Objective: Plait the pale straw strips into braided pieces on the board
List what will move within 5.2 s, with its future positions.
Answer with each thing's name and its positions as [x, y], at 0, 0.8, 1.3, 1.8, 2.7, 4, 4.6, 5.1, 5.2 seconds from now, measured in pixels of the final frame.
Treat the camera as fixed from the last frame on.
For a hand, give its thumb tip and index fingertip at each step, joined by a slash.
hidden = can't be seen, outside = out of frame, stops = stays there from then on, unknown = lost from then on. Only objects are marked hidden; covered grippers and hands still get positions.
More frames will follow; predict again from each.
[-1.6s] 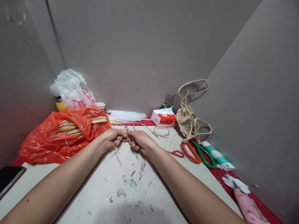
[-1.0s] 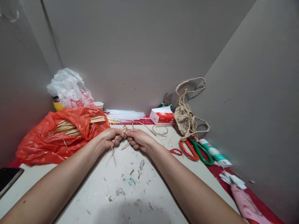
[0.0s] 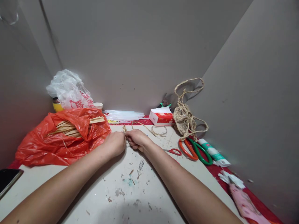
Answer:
braided straw piece: [125, 133] [126, 139] [127, 141] [127, 140] [127, 139] stops
thin straw strand: [99, 166] [61, 189] [68, 194] [75, 200] [74, 205] stops
bunch of wide straw strips: [84, 123] [84, 123] [84, 123] [84, 123] [82, 126] [78, 137] [74, 143] [85, 137] [88, 132]
red plastic bag: [63, 138] [63, 138] [63, 138] [63, 138] [71, 143] [70, 143] [65, 141] stops
left hand: [125, 139]/[124, 142] [85, 146]/[81, 155] [85, 167]/[81, 168] [88, 188]/[90, 187] [78, 128]/[78, 131] [65, 137]/[65, 139] [89, 181]/[89, 187] [96, 132]/[93, 136] [94, 128]/[92, 132]

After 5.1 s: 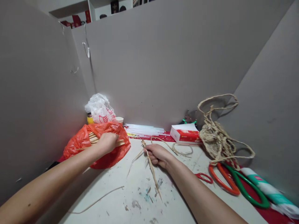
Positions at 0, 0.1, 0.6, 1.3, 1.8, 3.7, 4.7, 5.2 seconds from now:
bunch of wide straw strips: [110, 144] [113, 141] [128, 129] [102, 123] [92, 131] hidden [134, 171] [119, 134]
left hand: [118, 142]/[116, 145] [117, 138]/[116, 141] [132, 128]/[132, 123] [112, 116]/[114, 115] [99, 119]/[100, 120] unknown

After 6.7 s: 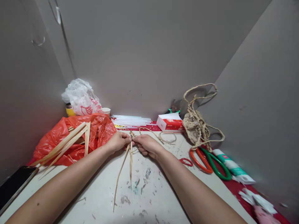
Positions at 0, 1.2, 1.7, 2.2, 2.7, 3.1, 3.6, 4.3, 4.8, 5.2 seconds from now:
right hand: [132, 139]/[133, 143] [133, 140]/[136, 141] [133, 141]/[138, 142] [133, 139]/[134, 143] [133, 138]/[137, 141] [132, 139]/[135, 143] [135, 137]/[136, 142] [133, 139]/[136, 144] [140, 132]/[141, 137] [138, 142]/[138, 145]

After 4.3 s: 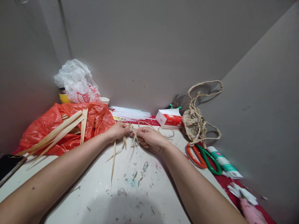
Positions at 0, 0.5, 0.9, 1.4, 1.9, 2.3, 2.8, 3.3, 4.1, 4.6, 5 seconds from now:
left hand: [135, 129]/[132, 135] [134, 129]/[129, 133] [134, 130]/[128, 133] [134, 130]/[130, 134] [132, 132]/[126, 134] [133, 130]/[125, 132] [135, 133]/[132, 137] [131, 135]/[131, 138] [128, 132]/[125, 137] [130, 130]/[130, 136] [134, 132]/[128, 135]
right hand: [133, 132]/[135, 137] [140, 125]/[140, 130] [137, 134]/[137, 137] [135, 131]/[140, 136] [130, 138]/[129, 141] [134, 127]/[135, 134] [132, 132]/[134, 137] [131, 132]/[133, 136] [132, 134]/[134, 137] [131, 134]/[133, 137] [133, 135]/[136, 139]

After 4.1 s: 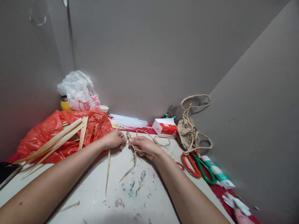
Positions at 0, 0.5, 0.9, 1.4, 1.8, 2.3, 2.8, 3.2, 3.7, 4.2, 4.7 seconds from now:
left hand: [127, 141]/[124, 145] [129, 138]/[128, 144] [132, 140]/[127, 144] [132, 141]/[127, 144] [131, 141]/[124, 141] [131, 143]/[126, 144] [130, 145]/[131, 150] [133, 146]/[133, 148] [126, 134]/[126, 138] [132, 138]/[130, 140] [131, 137]/[130, 140]
right hand: [130, 142]/[132, 145] [130, 142]/[131, 145] [131, 144]/[134, 147] [133, 144]/[134, 148] [128, 153]/[130, 159] [129, 141]/[131, 147] [129, 142]/[132, 146] [129, 143]/[134, 146] [129, 143]/[129, 145] stops

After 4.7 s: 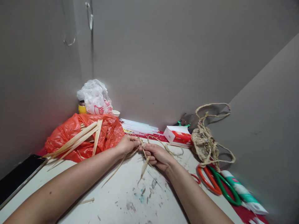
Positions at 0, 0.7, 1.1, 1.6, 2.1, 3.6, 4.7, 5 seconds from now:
left hand: [144, 143]/[142, 146] [143, 142]/[142, 143] [143, 140]/[140, 139] [143, 147]/[144, 147] [140, 148]/[141, 147] [142, 149]/[143, 145] [145, 149]/[145, 151] [143, 146]/[144, 151]

